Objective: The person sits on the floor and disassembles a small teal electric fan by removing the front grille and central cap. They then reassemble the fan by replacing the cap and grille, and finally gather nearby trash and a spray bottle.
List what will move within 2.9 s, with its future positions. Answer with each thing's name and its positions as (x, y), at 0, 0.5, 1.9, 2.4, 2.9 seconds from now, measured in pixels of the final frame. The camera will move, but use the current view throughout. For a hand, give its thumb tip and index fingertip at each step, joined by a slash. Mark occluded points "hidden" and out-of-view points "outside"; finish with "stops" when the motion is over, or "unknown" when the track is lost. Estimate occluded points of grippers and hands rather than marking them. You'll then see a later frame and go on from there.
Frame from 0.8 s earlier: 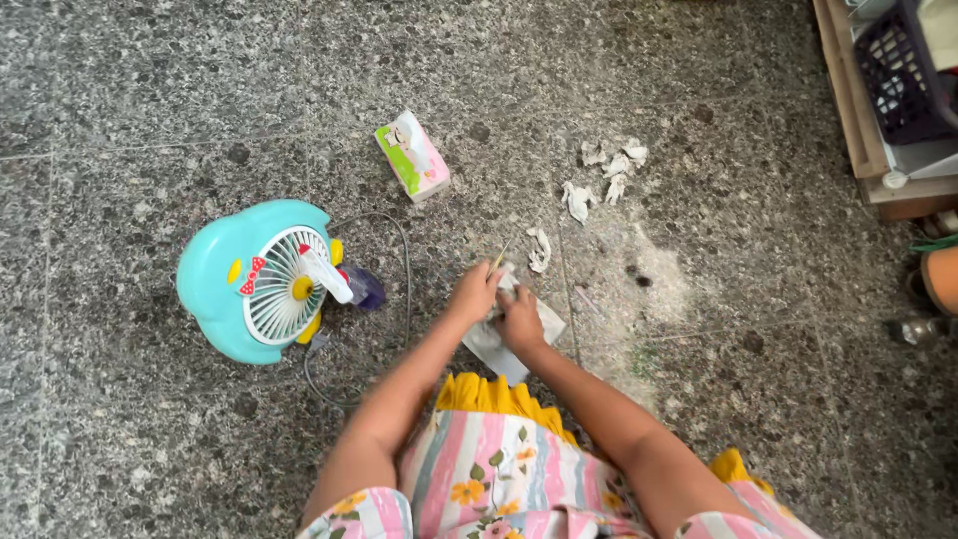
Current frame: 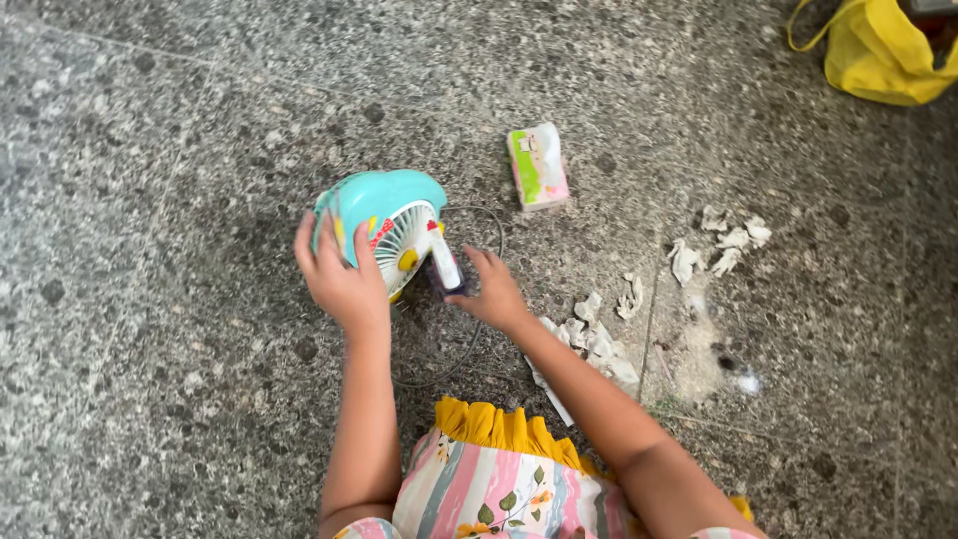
small teal electric fan: (382, 228) (393, 236) (534, 236) stops
purple spray bottle with white trigger: (446, 269) (509, 256) (631, 252) stops
thin yellow-green cleaning stick: (328, 210) (340, 198) (512, 269) (592, 327) (593, 330)
crumpled white tissue: (630, 296) (630, 296) (621, 318) hidden hidden
left hand: (365, 227)/(332, 217) (382, 235)/(341, 220) (536, 247)/(521, 225) (601, 333)/(588, 336) (593, 336)/(583, 337)
right hand: (450, 303)/(468, 250) (495, 272)/(511, 251) (618, 314)/(615, 301) (659, 304)/(667, 292) (684, 239)/(722, 218)

